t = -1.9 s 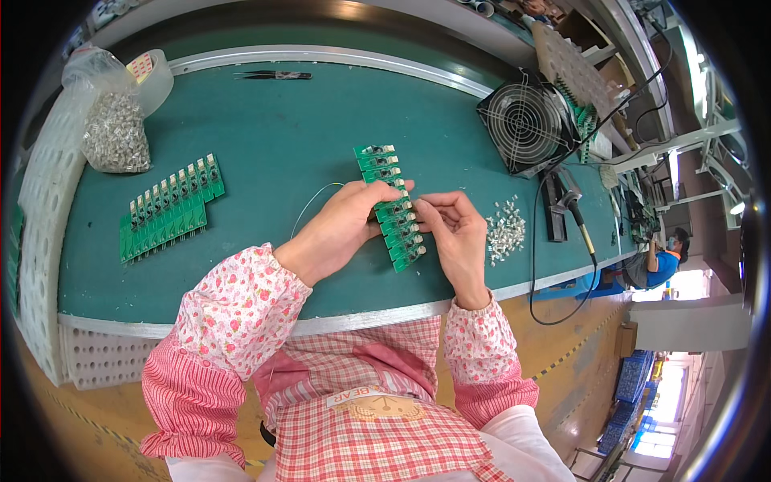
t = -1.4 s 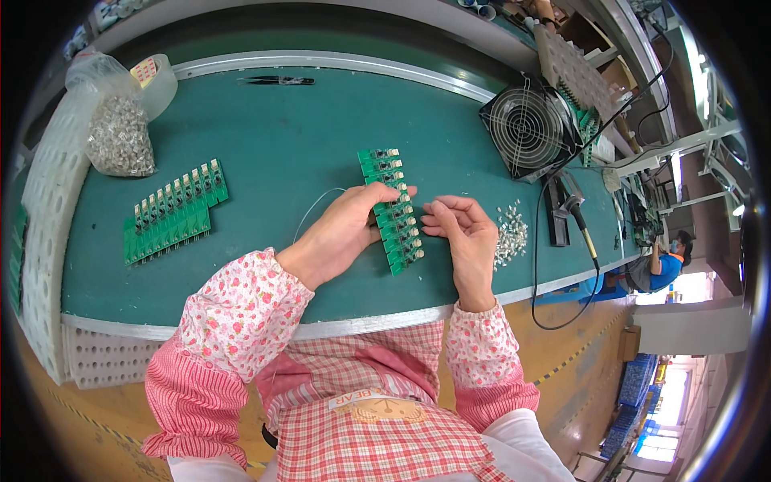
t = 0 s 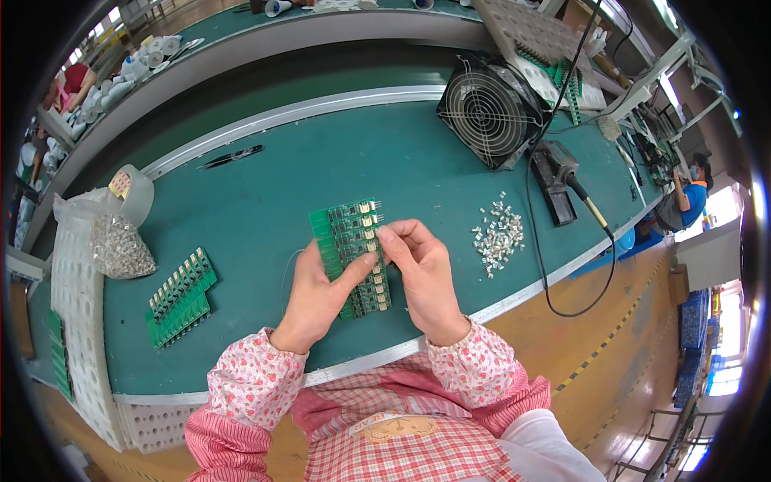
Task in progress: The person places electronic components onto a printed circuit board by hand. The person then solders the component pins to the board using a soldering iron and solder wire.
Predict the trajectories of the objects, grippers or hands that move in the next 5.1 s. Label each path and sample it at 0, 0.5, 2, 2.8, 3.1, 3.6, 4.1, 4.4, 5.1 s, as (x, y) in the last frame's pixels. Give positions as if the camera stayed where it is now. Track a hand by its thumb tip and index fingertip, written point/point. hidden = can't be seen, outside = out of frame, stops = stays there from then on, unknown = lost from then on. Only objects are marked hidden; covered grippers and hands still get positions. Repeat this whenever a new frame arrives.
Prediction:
left hand: (371, 257)/(363, 235) (386, 266)/(377, 243) (367, 243)/(361, 228) (360, 244)/(365, 238) (364, 244)/(368, 239) (370, 252)/(368, 237) (376, 256)/(371, 239) (361, 237)/(370, 237) (342, 229)/(367, 230)
right hand: (384, 234)/(380, 235) (392, 242)/(390, 243) (406, 239)/(403, 232) (393, 243)/(400, 239) (414, 252)/(417, 249) (387, 246)/(386, 246) (387, 246)/(392, 247) (390, 246)/(394, 247) (458, 226)/(455, 231)

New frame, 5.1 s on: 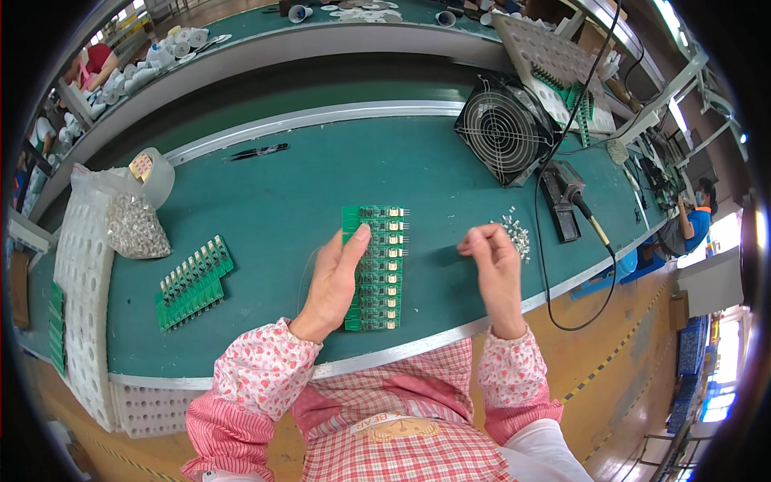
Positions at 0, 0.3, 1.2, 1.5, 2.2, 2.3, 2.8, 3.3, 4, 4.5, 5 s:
green circuit board panel: (373, 269) (371, 267) (368, 259) (369, 261) (369, 260) (369, 260) (372, 246) (378, 255) (379, 253) stops
small white electronic component: hidden hidden (448, 237) (408, 257) (399, 254) (398, 253) hidden hidden hidden hidden hidden
small white electronic component: hidden hidden hidden hidden hidden hidden hidden hidden (451, 245) (442, 255) (407, 260)
left hand: (363, 228)/(385, 232) (356, 225)/(376, 231) (390, 256)/(383, 234) (392, 262)/(381, 236) (391, 265)/(381, 234) (393, 267)/(382, 234) (390, 262)/(384, 231) (392, 278)/(389, 240) (393, 270)/(389, 236) (387, 262)/(388, 231) (390, 262)/(383, 228)
right hand: (469, 235)/(466, 239) (507, 226)/(508, 229) (451, 241)/(448, 232) (419, 254)/(417, 250) (404, 255)/(403, 259) (403, 254)/(405, 256) (430, 241)/(433, 235) (483, 240)/(489, 233) (456, 250)/(453, 246) (448, 260)/(447, 248) (414, 257)/(411, 262)

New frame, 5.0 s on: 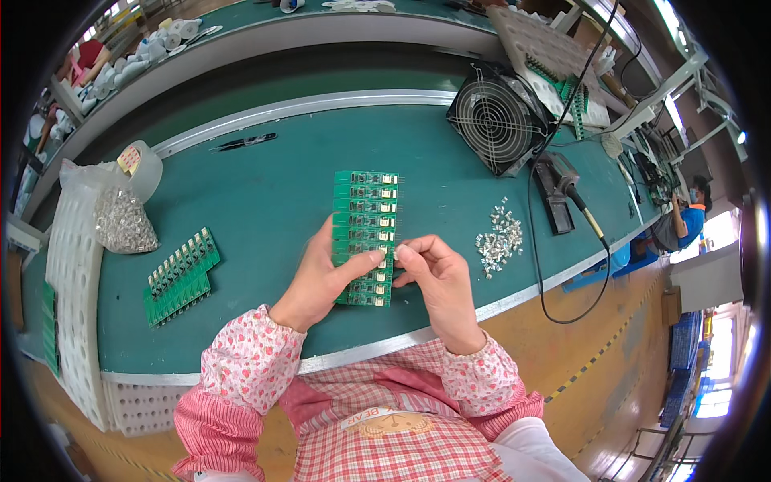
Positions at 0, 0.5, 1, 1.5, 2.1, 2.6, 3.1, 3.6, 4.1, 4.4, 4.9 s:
green circuit board panel: (365, 239) (365, 237) (378, 235) (374, 227) (363, 217) (347, 218) (358, 224) (360, 226) (362, 227) stops
left hand: (379, 253)/(371, 218) (383, 255)/(375, 216) (394, 252)/(379, 203) (396, 254)/(382, 202) (379, 231)/(382, 205) (368, 242)/(371, 219) (380, 252)/(378, 230) (383, 253)/(380, 233) (384, 258)/(382, 236) (385, 260)/(383, 238) (387, 266)/(384, 239)
right hand: (403, 248)/(401, 253) (400, 244)/(400, 247) (414, 243)/(414, 251) (448, 229)/(448, 224) (496, 231)/(497, 230) (418, 256)/(419, 245) (411, 252)/(407, 242) (408, 257)/(406, 245) (406, 245)/(402, 249) (405, 243)/(403, 248) (401, 248)/(403, 252)

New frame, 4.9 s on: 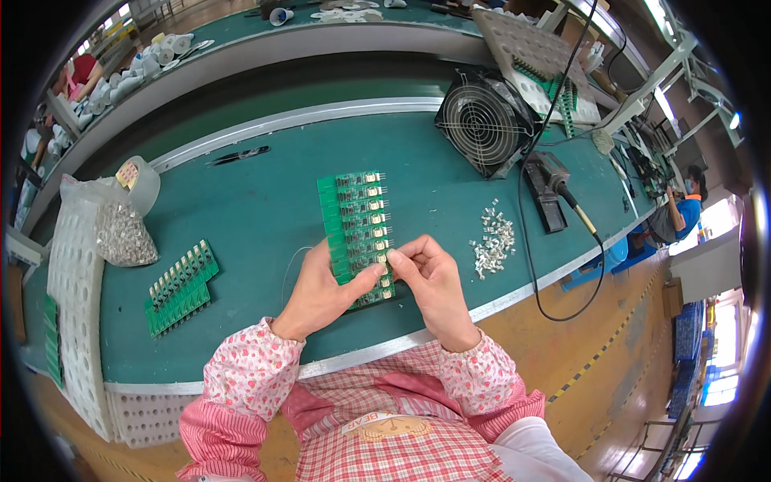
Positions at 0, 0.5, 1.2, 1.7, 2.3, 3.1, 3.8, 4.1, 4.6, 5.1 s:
green circuit board panel: (357, 240) (359, 232) (377, 223) (366, 215) (364, 222) (350, 223) (374, 211) (366, 210) (363, 212) (360, 211)
thin solder wire: (288, 265) (298, 266) (308, 271) (304, 265) (302, 271) (296, 258) (305, 273) (305, 269) stops
left hand: (380, 271)/(377, 246) (384, 272)/(378, 245) (397, 256)/(393, 231) (391, 248)/(388, 226) (390, 254)/(384, 227) (378, 258)/(368, 235) (400, 266)/(389, 220) (395, 256)/(391, 227) (390, 246)/(386, 223) unknown
right hand: (393, 254)/(396, 258) (401, 256)/(407, 250) (492, 245)/(498, 242) (489, 223)/(489, 222) (439, 241)/(438, 239) (391, 250)/(390, 257) (416, 241)/(414, 248) (491, 244)/(496, 237) (488, 227)/(494, 225) (485, 222)/(484, 220)

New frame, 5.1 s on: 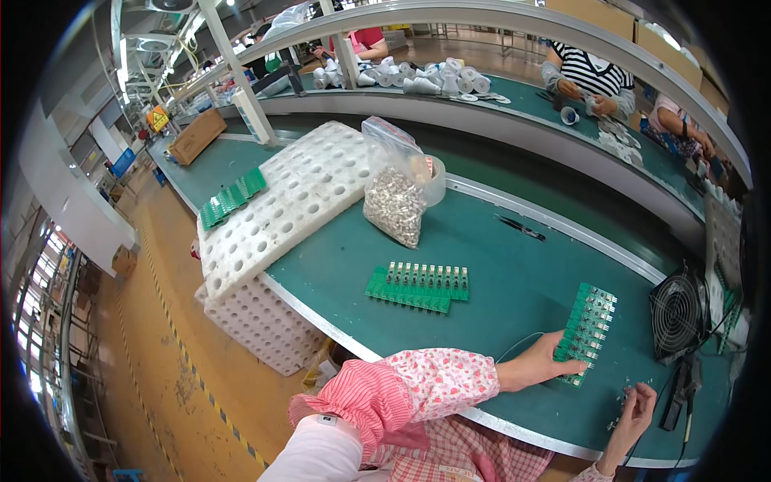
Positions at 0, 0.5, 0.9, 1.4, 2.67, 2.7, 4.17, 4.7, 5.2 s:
green circuit board panel: (582, 331) (581, 330) (585, 336) (582, 330) (568, 319) (569, 320) (573, 316) (569, 313) (582, 323)
thin solder wire: (517, 341) (516, 341) (526, 339) hidden (521, 327) (522, 326) hidden (524, 326) (518, 336)
right hand: (636, 390)/(636, 389) (608, 380)/(609, 373) (597, 386)/(596, 381) (582, 387)/(586, 384) (577, 363)/(573, 365) (577, 363)/(574, 366) (595, 376)/(597, 368) (581, 370)/(576, 369) (590, 373)/(584, 374)

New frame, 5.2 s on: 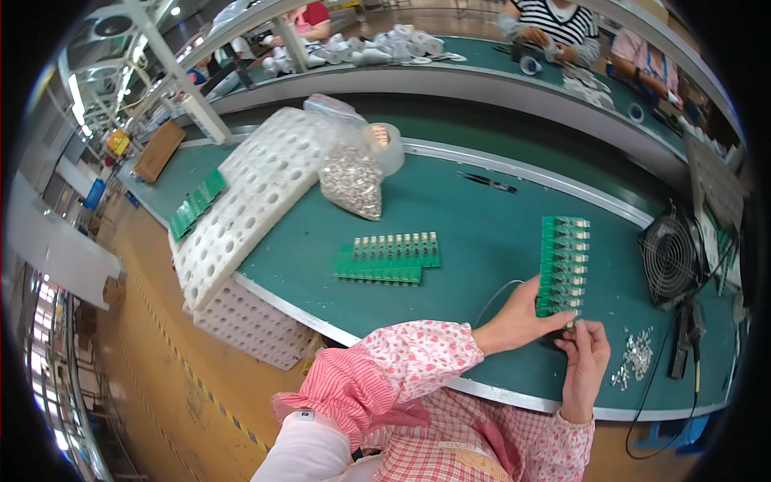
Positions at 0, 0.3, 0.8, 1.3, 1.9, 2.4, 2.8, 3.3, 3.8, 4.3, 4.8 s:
green circuit board panel: (563, 272) (557, 267) (542, 261) (548, 265) (549, 267) (549, 267) (551, 268) (548, 266) (545, 263) (542, 353) (544, 353)
thin solder wire: (495, 294) (489, 292) (491, 289) (493, 285) (494, 283) (492, 282) (493, 282) (496, 284) (485, 273) (473, 262) (464, 305)
small white electronic component: (576, 323) (570, 319) (565, 319) (559, 318) (559, 320) (559, 321) (559, 322) (560, 321) hidden hidden hidden
left hand: (571, 317)/(572, 286) (568, 312)/(568, 282) (556, 309)/(553, 287) (560, 312)/(556, 288) (560, 314)/(559, 290) (559, 315)/(558, 290) (559, 316)/(559, 290) (560, 318)/(559, 294) (557, 325)/(562, 296) (478, 317)/(496, 272) (506, 350)/(516, 332)
right hand: (581, 324)/(575, 326) (577, 319)/(574, 325) (566, 317)/(558, 318) (567, 322)/(562, 322) (567, 322)/(560, 324) (567, 324)/(560, 326) (565, 325)/(560, 328) (563, 324)/(564, 326) (561, 334)/(562, 323) (572, 379)/(582, 371) (570, 383)/(579, 372)

